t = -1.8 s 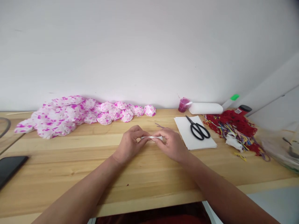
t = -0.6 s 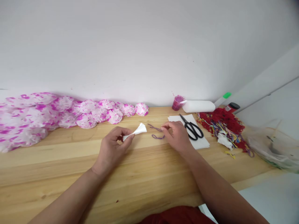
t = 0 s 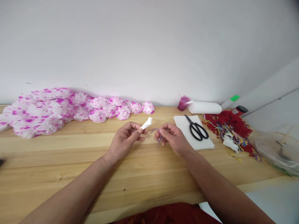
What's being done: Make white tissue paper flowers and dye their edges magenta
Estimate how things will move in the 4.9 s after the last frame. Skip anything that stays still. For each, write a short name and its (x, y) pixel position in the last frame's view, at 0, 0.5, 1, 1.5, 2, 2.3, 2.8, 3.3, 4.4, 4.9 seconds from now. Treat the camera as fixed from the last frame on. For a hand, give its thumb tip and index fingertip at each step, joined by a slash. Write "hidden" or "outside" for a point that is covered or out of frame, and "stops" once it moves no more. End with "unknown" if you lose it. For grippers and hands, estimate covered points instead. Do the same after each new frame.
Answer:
pleated white tissue paper: (144, 126) (143, 128) (146, 130) (146, 130) (145, 130) (143, 129) (143, 128) (142, 126) (138, 122) (138, 122)
purple yarn strand: (158, 135) (154, 138) (152, 140) (153, 139) (152, 142) (153, 142) (155, 143) (154, 140) (152, 137) (190, 135)
left hand: (144, 130)/(142, 131) (144, 131)/(143, 132) (146, 134)/(144, 135) (147, 135)/(145, 135) (147, 134)/(144, 135) (145, 133)/(142, 134) (144, 132)/(141, 134) (142, 131)/(140, 133) (139, 127)/(135, 128) (139, 127)/(136, 128)
right hand: (160, 129)/(162, 132) (164, 127)/(162, 128) (163, 126)/(162, 128) (162, 127)/(160, 130) (162, 127)/(164, 130) (165, 127)/(168, 125) (167, 130)/(170, 127) (172, 125)/(171, 123) (164, 139)/(166, 144) (201, 133)/(201, 139)

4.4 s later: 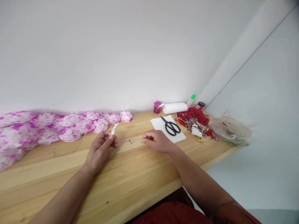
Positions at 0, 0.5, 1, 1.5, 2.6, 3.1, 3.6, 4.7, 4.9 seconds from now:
purple yarn strand: (130, 141) (160, 132) (189, 129) (189, 136) stops
small bunch of multicolored yarn: hidden hidden hidden (187, 123) (153, 136) (153, 137) (134, 137) (127, 144) (129, 143)
right hand: (141, 141)/(144, 145) (169, 129)/(170, 133) (194, 120)/(196, 123) (189, 120)/(188, 121) (174, 121)/(174, 122) (152, 132)/(153, 132) (133, 128)/(137, 132) (123, 139)/(127, 138) (124, 139)/(127, 137)

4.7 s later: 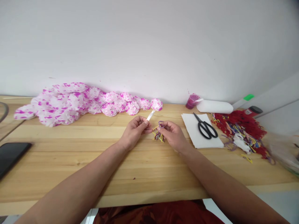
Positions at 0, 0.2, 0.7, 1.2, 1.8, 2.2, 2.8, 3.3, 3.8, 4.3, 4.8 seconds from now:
pleated white tissue paper: (149, 118) (148, 117) (150, 119) (160, 132) (156, 125) (153, 124) (157, 129) (156, 125) (155, 123) (160, 130) (158, 126)
small bunch of multicolored yarn: (159, 134) (161, 133) (159, 133) (166, 135) (171, 134) (166, 142) (190, 127) (182, 134) stops
yellow yarn strand: (156, 131) (155, 130) (156, 129) (154, 142) (159, 129) (155, 133) (151, 140) (156, 140) (155, 132) (170, 130) (165, 135)
left hand: (151, 121)/(148, 124) (151, 121)/(147, 123) (153, 123)/(150, 125) (159, 137)/(156, 137) (155, 130)/(152, 130) (155, 130)/(152, 131) (156, 133)/(153, 134) (156, 130)/(153, 131) (154, 126)/(152, 128) (159, 134)/(156, 135) (159, 129)/(155, 130)
right hand: (156, 128)/(158, 127) (157, 127)/(159, 126) (156, 128)/(157, 128) (162, 128)/(159, 128) (170, 130)/(167, 130) (161, 130)/(161, 137) (186, 108)/(189, 123) (157, 133)/(156, 124) (155, 133)/(151, 128) (170, 128)/(172, 127) (167, 133)/(165, 132)

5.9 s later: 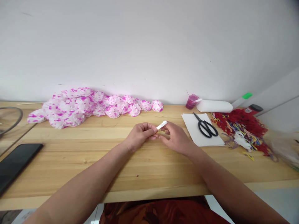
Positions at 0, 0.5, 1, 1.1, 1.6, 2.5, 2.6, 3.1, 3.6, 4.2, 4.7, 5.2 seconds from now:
pleated white tissue paper: (159, 127) (155, 125) (159, 133) (162, 137) (164, 139) (158, 125) (158, 125) (157, 124) (153, 121) (152, 122) (154, 124) (155, 124)
yellow yarn strand: (161, 133) (156, 134) (160, 135) (162, 136) (162, 139) (156, 129) (157, 129) (157, 132) (157, 130) stops
left hand: (159, 129)/(156, 131) (151, 127)/(151, 127) (155, 134)/(157, 135) (157, 137)/(159, 138) (162, 141)/(160, 139) (157, 126)/(154, 129) (157, 126)/(154, 129) (158, 126)/(153, 128) (154, 122)/(150, 125) (152, 123)/(149, 125) (149, 126)/(149, 125) (151, 127)/(151, 126)
right hand: (161, 135)/(159, 129) (162, 136)/(162, 141) (166, 133)/(167, 136) (166, 134)/(168, 135) (163, 132)/(166, 135) (153, 134)/(154, 135) (153, 134)/(155, 136) (153, 136)/(157, 138) (158, 132)/(156, 134) (158, 133)/(159, 135) (163, 134)/(161, 137) (161, 138)/(154, 128)

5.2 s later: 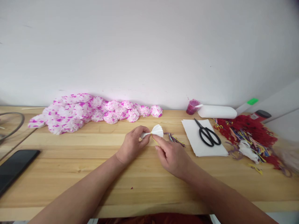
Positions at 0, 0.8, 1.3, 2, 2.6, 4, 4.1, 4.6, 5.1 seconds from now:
pleated white tissue paper: (153, 132) (153, 134) (161, 151) (156, 136) (158, 139) (158, 140) stops
yellow yarn strand: (154, 138) (156, 138) (161, 146) (154, 139) (156, 140) (157, 147) (157, 147) stops
left hand: (148, 135)/(148, 134) (147, 136)/(150, 135) (158, 151)/(157, 150) (154, 137)/(152, 137) (156, 140)/(154, 140) (155, 140)/(154, 139) (154, 140)/(154, 138) (154, 141)/(155, 129) (156, 143)/(156, 141)
right hand: (158, 147)/(152, 136) (165, 144)/(158, 142) (165, 140)/(162, 142) (157, 141)/(156, 130) (153, 144)/(152, 131) (160, 143)/(159, 140) (160, 143)/(159, 140) (159, 144)/(160, 141) (157, 147)/(160, 144)

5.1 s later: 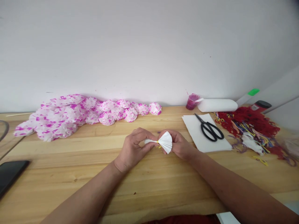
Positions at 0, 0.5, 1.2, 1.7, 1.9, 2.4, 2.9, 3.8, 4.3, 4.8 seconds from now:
pleated white tissue paper: (160, 142) (160, 144) (161, 146) (155, 136) (152, 132) (152, 132) (151, 132) (155, 136) (151, 132) (153, 135)
yellow yarn strand: (159, 145) (158, 144) (159, 147) (156, 142) (155, 138) (155, 140) (155, 138) (154, 145) (153, 142) (153, 140)
left hand: (158, 143)/(157, 141) (159, 145)/(156, 144) (161, 150)/(159, 147) (155, 138)/(150, 139) (154, 136)/(148, 137) (153, 134)/(147, 136) (152, 134)/(147, 134) (153, 138)/(150, 139) (150, 133)/(150, 132) (153, 135)/(152, 134)
right hand: (159, 147)/(161, 144) (160, 145)/(161, 144) (162, 146)/(162, 145) (158, 145)/(157, 144) (157, 142)/(157, 140) (157, 142)/(154, 138) (158, 145)/(158, 147) (163, 148)/(160, 152) (157, 149)/(158, 152) (155, 145)/(157, 142)

